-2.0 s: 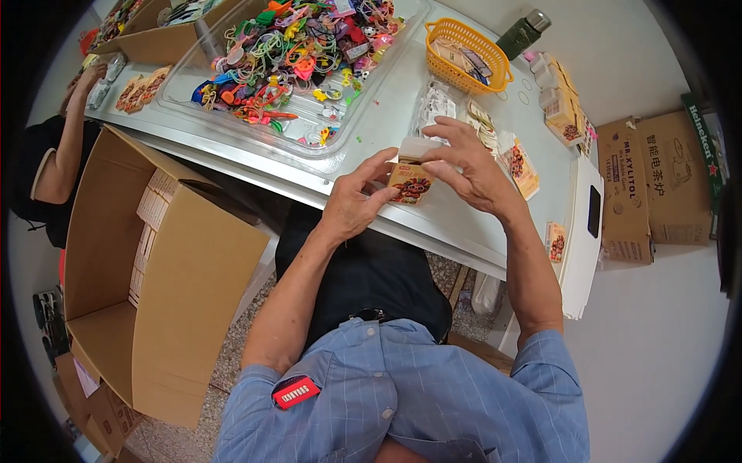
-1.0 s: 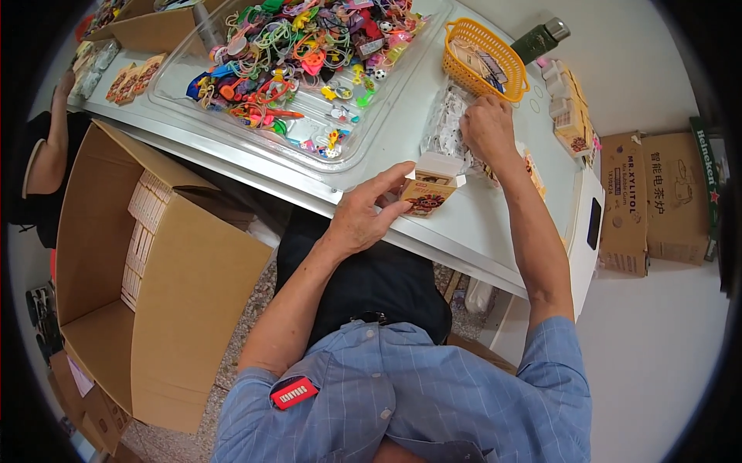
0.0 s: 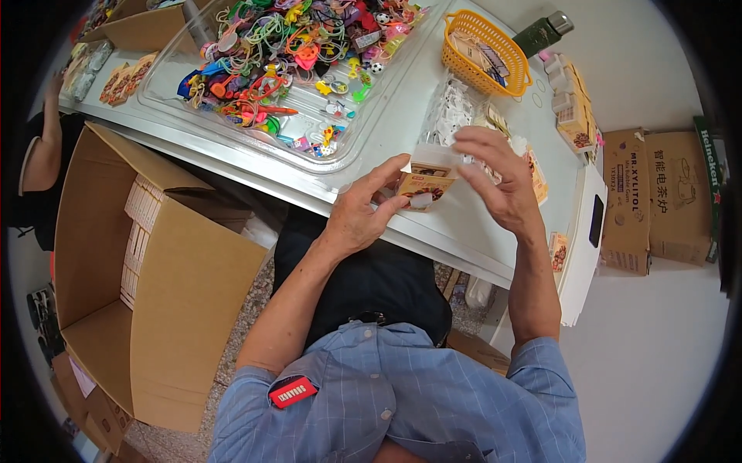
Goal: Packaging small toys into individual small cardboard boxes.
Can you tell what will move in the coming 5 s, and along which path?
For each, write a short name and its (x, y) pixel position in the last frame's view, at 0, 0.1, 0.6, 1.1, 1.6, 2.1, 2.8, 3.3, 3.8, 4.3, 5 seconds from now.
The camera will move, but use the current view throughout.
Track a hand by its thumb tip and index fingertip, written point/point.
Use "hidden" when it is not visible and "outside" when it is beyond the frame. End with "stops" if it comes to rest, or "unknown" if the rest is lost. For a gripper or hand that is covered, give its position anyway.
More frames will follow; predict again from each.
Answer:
small orange printed box: (427, 184) (427, 184) (422, 180) (416, 173) (421, 185) (416, 171) (422, 177) (425, 182) (430, 181) stops
small white sachet: hidden hidden hidden (445, 224) (446, 173) hidden hidden hidden hidden hidden hidden
small white sachet: hidden (426, 216) (426, 216) (426, 216) (426, 216) (423, 212) (450, 205) hidden hidden hidden hidden
small yellow toy: (323, 88) (323, 88) (323, 88) (323, 88) (323, 88) (323, 88) (323, 88) (323, 88) (323, 88) (333, 92) (347, 115)
left hand: (402, 203)/(403, 154) (402, 203)/(404, 154) (400, 197)/(397, 149) (397, 193)/(387, 145) (399, 200)/(400, 157) (398, 193)/(392, 148) (399, 197)/(397, 153) (399, 203)/(400, 159) (404, 202)/(407, 164) (410, 206)/(417, 166) (410, 201)/(415, 165)
right hand: (464, 170)/(457, 154) (479, 166)/(476, 150) (430, 221)/(436, 202) (444, 218)/(448, 216) (455, 176)/(457, 169) (433, 225)/(436, 209) (454, 209)/(456, 202) (465, 175)/(470, 161) (332, 78)/(333, 60) (342, 100)/(343, 90) (358, 113)/(352, 106)

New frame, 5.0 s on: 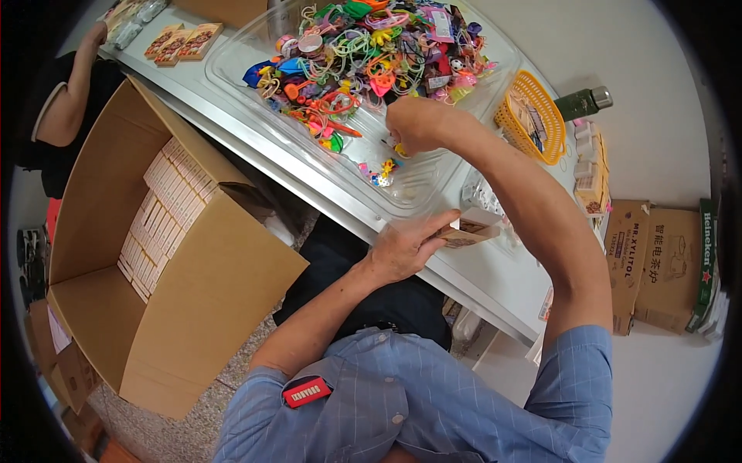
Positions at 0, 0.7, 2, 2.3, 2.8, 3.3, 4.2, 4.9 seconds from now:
small orange printed box: (466, 231) (462, 229) (466, 232) (465, 237) (461, 235) (462, 236) (459, 234) (454, 242)
small yellow toy: (400, 148) (505, 174) hidden hidden hidden hidden hidden hidden
left hand: (443, 242)/(456, 212) (435, 243)/(450, 212) (432, 243)/(451, 223) (433, 244)/(453, 228) (449, 235)/(457, 217) (442, 240)/(456, 222) (437, 236)/(455, 219) (432, 236)/(443, 222)
right hand: (410, 148)/(404, 139) (488, 188)/(495, 174) (499, 223)/(486, 221) (485, 235)/(477, 228) (473, 245)/(475, 231) (465, 250)/(470, 234) (465, 249)/(470, 233) (454, 256)/(479, 230)

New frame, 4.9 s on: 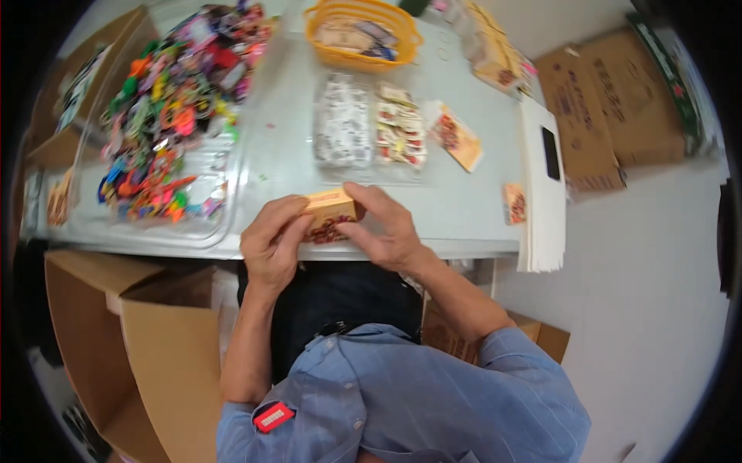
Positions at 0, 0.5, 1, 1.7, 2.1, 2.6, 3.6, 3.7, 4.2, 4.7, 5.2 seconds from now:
small orange printed box: (329, 214) (518, 207) (501, 204) (526, 160) stops
small orange printed box: (515, 204) (515, 204) (501, 210) (525, 166) hidden hidden hidden hidden hidden hidden hidden
small orange printed box: (454, 138) (454, 138) (454, 138) (454, 138) (454, 138) (464, 132) (333, 205) (333, 203) (332, 229) stops
left hand: (309, 221)/(307, 202) (371, 234)/(368, 216) (370, 235)/(368, 219) (369, 236)/(368, 222) unknown
right hand: (345, 226)/(345, 187) (523, 202)/(528, 188) (502, 202)/(523, 191) (514, 162)/(543, 151) (465, 146)/(491, 117) (465, 152)/(491, 128) (352, 212)/(345, 208) (349, 211)/(345, 191) (355, 226)/(353, 207) (356, 232)/(353, 217) (351, 230)/(344, 214)

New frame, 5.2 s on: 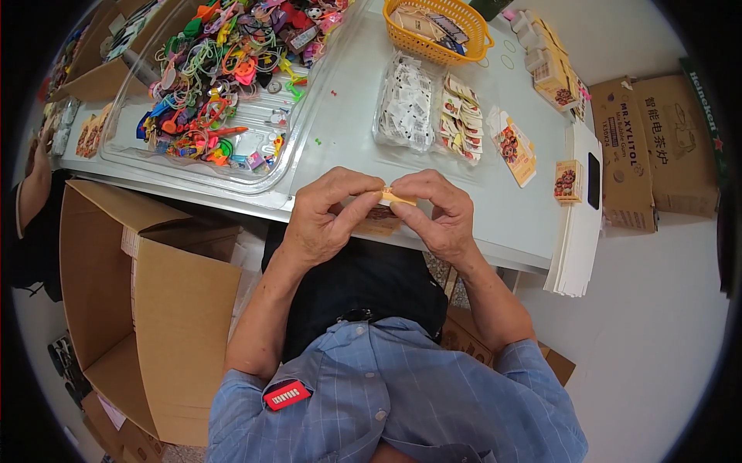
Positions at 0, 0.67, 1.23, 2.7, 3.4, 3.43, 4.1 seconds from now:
small orange printed box: (386, 208) (384, 210) (387, 214) (387, 185) (396, 181) stops
dark picture card: hidden hidden hidden (444, 29) (400, 160) (401, 161) (396, 181)
left hand: (372, 199)/(378, 185) (370, 210)/(376, 196) (349, 196)/(339, 165) (371, 212)/(377, 183) (376, 207)/(375, 167) stops
right hand: (398, 211)/(394, 193) (399, 215)/(397, 199) (408, 235)/(407, 226) (442, 25)/(443, 16) (423, 164)/(431, 138) (422, 164)/(427, 142) (480, 99)/(477, 89)

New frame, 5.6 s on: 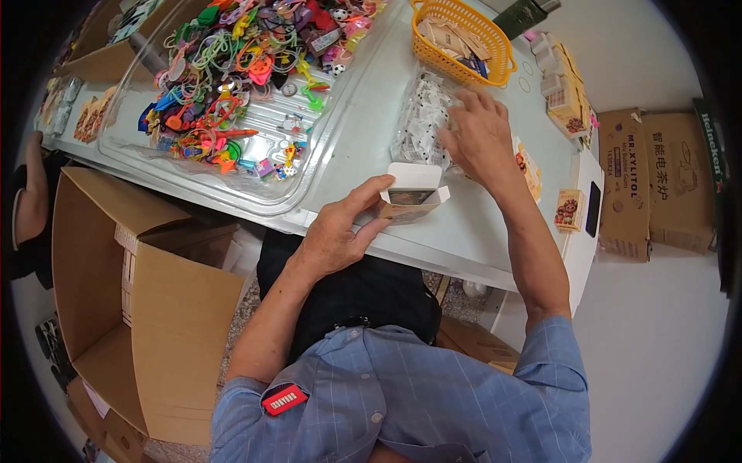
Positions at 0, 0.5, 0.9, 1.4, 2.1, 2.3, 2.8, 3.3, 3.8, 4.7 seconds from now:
small white sachet: hidden hidden (438, 123) (457, 118) hidden hidden hidden hidden hidden hidden
green plastic toy: (313, 96) (313, 96) (313, 96) (313, 96) (313, 96) (313, 96) (312, 83) (312, 66) (429, 184) hidden
left hand: (385, 225)/(388, 176) (386, 225)/(390, 175) (385, 225)/(388, 174) (385, 225)/(388, 173) (387, 224)/(388, 172) (391, 225)/(395, 173) (399, 225)/(404, 179) (399, 223)/(402, 177) (389, 223)/(392, 172) (395, 228)/(417, 200)
right hand: (449, 127)/(455, 114) (444, 124)/(451, 121) (440, 125)/(448, 123) (454, 120)/(452, 113) (439, 190)/(428, 181) (447, 153)/(439, 140) (326, 92)/(326, 87) (332, 77)/(327, 74) (432, 193)/(422, 182) (429, 210)/(423, 196)

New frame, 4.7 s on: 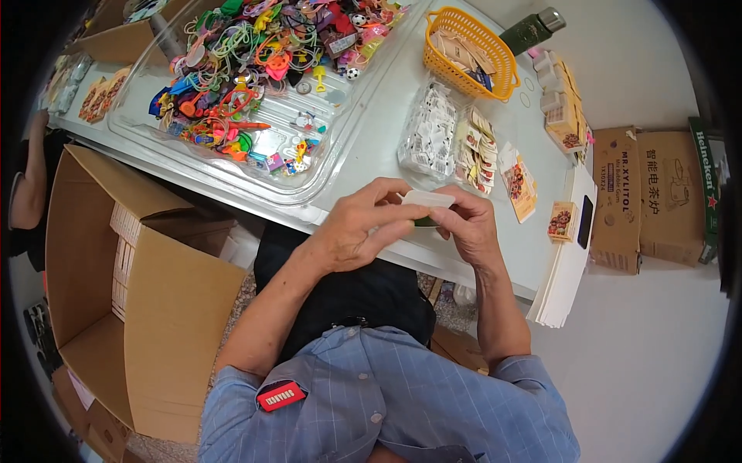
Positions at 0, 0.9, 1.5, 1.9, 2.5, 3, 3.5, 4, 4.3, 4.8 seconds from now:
small orange printed box: (427, 210) (414, 214) (417, 207) (526, 209) (559, 223) stops
small orange printed box: (519, 188) (519, 188) (519, 188) (519, 188) (518, 175) (492, 227) (392, 198) (397, 208) (413, 225) (416, 226)
left hand: (399, 229)/(422, 202) (404, 221)/(411, 203) (398, 216)/(407, 205) (388, 208)/(385, 177) (387, 208)/(387, 195) (441, 274)/(432, 164) (401, 214)/(370, 152) (382, 217)/(387, 196) (400, 234)/(406, 221) (408, 233)/(419, 211)
right hand: (431, 214)/(426, 200) (430, 223)/(429, 209) (412, 229)/(430, 196) (527, 222)/(541, 220) (511, 193)/(534, 173) (515, 224)/(516, 207) (406, 217)/(404, 204) (415, 210)/(421, 187) (427, 227)/(433, 217) (433, 231)/(436, 219)

